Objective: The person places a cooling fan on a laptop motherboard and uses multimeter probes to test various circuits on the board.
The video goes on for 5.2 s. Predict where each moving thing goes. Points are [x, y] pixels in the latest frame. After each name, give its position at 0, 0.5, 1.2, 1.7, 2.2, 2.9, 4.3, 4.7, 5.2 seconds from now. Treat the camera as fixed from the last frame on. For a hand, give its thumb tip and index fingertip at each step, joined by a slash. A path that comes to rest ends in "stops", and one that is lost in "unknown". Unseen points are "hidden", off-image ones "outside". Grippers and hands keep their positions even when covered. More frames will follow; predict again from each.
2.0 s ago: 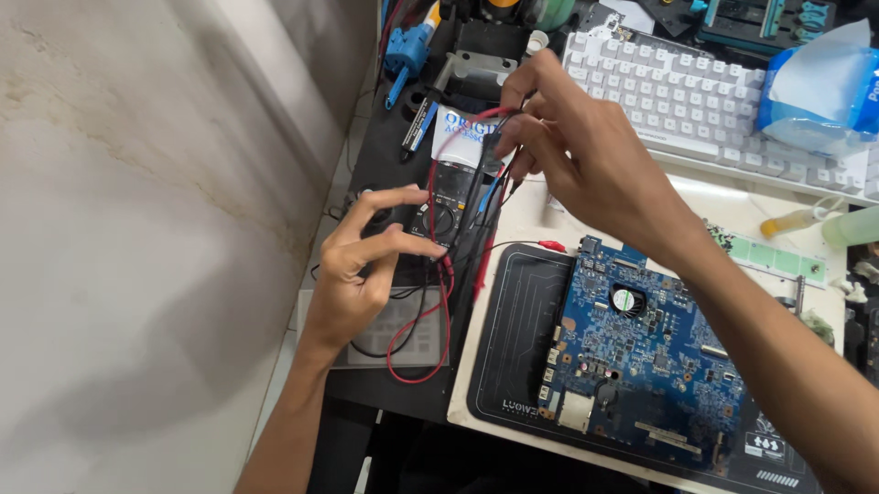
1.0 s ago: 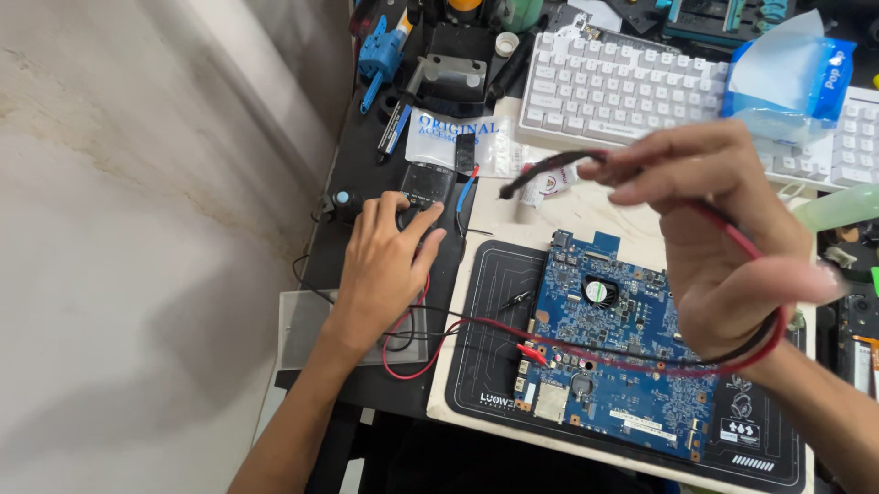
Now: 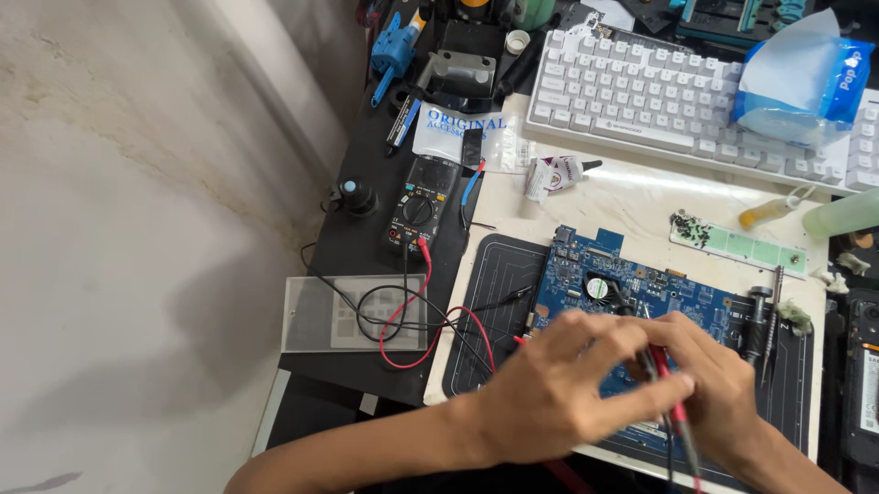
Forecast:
red multimeter probe: [669, 384] [688, 379] [700, 369] [707, 373] [702, 376] [671, 333] [642, 316] stops
black multimeter probe: [646, 357] [659, 337] [668, 316] [676, 320] [674, 327] [652, 323] [622, 305] [617, 311] [617, 311]
left hand: [645, 402]/[666, 366] [426, 213]/[423, 197] [419, 216]/[427, 188] [427, 207]/[411, 208] [426, 193]/[410, 214] [395, 202]/[414, 198] [423, 205]/[404, 203] [412, 217]/[409, 195] [422, 203]/[406, 208]
right hand: [621, 361]/[624, 316] [631, 333]/[627, 311] [660, 326]/[654, 311] [660, 327]/[656, 311] [658, 331]/[656, 317] [642, 336]/[637, 309] [655, 328]/[614, 277] [657, 321]/[616, 270] [644, 326]/[613, 279]

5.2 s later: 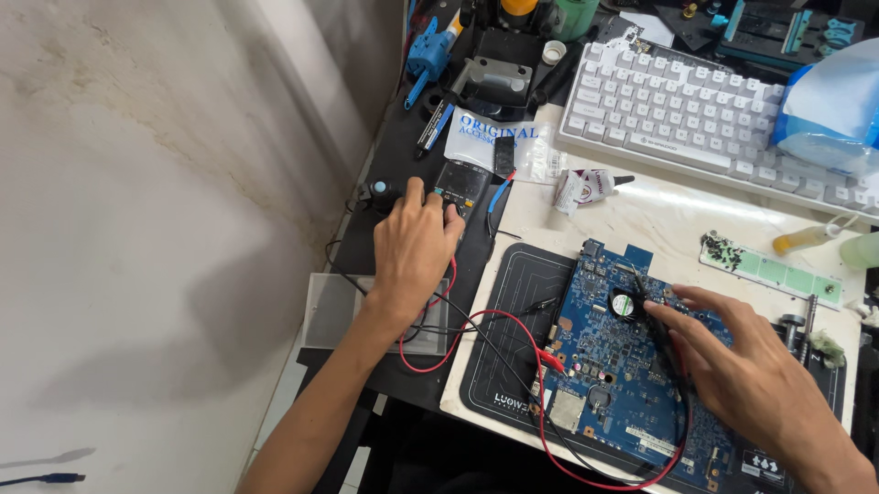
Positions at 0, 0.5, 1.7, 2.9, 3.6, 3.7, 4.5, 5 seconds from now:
black USB cable: hidden hidden hidden [395, 17] [370, 102] [356, 131] [265, 142] [204, 153]
left hand: [454, 208]/[436, 211] [439, 213]/[446, 202] [486, 169]/[489, 167] [398, 20]/[391, 40] [335, 165]/[360, 147] [334, 194]/[352, 189] [227, 215]/[235, 244] [238, 188]/[257, 219]
right hand: [676, 350]/[647, 300] [672, 352]/[651, 305] [545, 280]/[516, 248] [438, 141]/[425, 130] [347, 132]/[335, 137] [366, 87]/[345, 102] [361, 123]/[354, 131] [344, 212]/[338, 199]

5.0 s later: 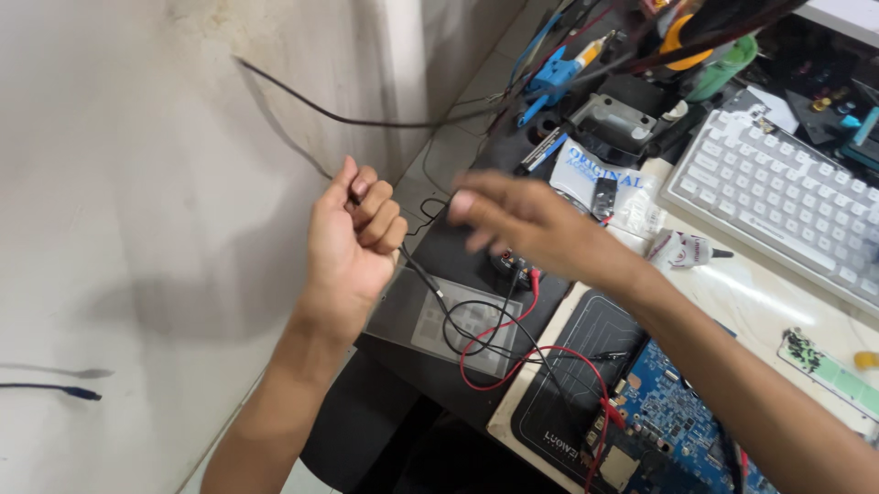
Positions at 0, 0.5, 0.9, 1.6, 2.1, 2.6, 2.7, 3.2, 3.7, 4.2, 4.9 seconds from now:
black digital multimeter: [514, 261] [514, 261] [514, 261] [562, 219] [557, 226] [562, 238] [563, 239] [567, 235] [555, 224] [547, 228] [543, 226]
black USB cable: [316, 107] [361, 257] [320, 76] [630, 139] [628, 116] [622, 116] [621, 116] [610, 123] [573, 143] stops
left hand: [347, 153]/[358, 189] [267, 142]/[280, 147] [208, 142]/[206, 148] [571, 241]/[555, 177] [582, 244]/[552, 179] [589, 253]/[561, 192] [589, 253]/[560, 192] [591, 252]/[565, 185] [577, 246]/[546, 161] [551, 231]/[528, 202] [547, 233]/[516, 240]
right hand: [462, 208]/[447, 192] [495, 341]/[476, 343] [512, 240]/[499, 239] [625, 165]/[617, 163] [632, 165]/[622, 161] [621, 201]/[615, 194] [619, 203]/[616, 195] [614, 195]/[630, 205] [669, 227]/[664, 208] [742, 393]/[738, 369] [743, 432]/[746, 411]

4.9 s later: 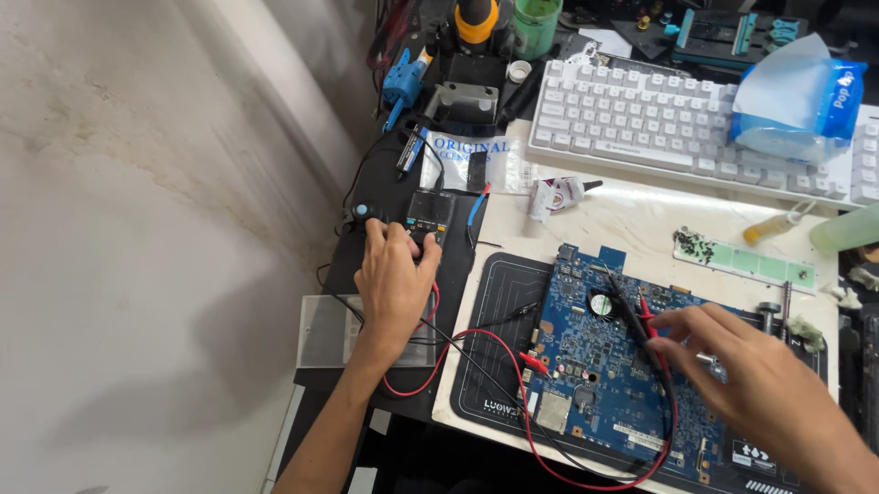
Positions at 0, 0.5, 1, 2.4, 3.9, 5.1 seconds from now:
red multimeter probe: [650, 327] [648, 331] [651, 333] [727, 376] [690, 434] [746, 332]
black multimeter probe: [630, 318] [630, 318] [631, 324] [711, 365] [655, 271] [662, 262]
left hand: [433, 237]/[410, 253] [425, 246]/[407, 244] [423, 250]/[413, 237] [664, 382]/[680, 356] [656, 299]/[651, 287] [661, 290]/[660, 280]
right hand: [660, 353]/[663, 332] [641, 356]/[656, 318] [634, 356]/[655, 309] [718, 398]/[720, 368] [659, 456]/[665, 439] [712, 337]/[719, 329]

